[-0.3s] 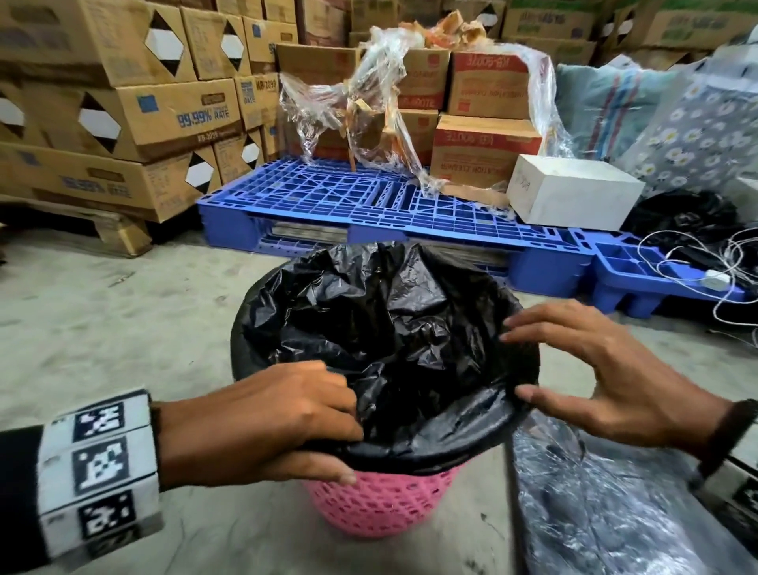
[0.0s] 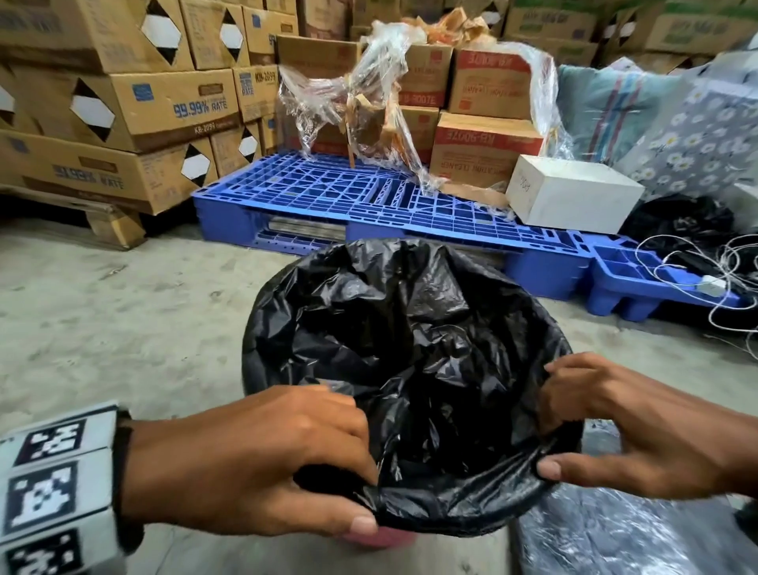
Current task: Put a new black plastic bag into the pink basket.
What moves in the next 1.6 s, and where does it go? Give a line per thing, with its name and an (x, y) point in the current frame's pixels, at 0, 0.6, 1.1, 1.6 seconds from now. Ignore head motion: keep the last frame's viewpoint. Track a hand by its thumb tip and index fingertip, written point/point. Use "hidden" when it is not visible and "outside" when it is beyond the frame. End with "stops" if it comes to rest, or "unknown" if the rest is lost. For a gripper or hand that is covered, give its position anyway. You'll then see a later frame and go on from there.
black plastic bag: (406, 385) (407, 375) (424, 397) (412, 384)
pink plastic basket: (385, 531) (325, 439) stops
left hand: (377, 519)/(387, 492) (326, 328)/(345, 279) (319, 314)/(347, 281) (321, 319)/(344, 292)
right hand: (537, 470)/(544, 460) (392, 394)/(362, 327) (358, 450)/(345, 396) (375, 374)/(357, 349)

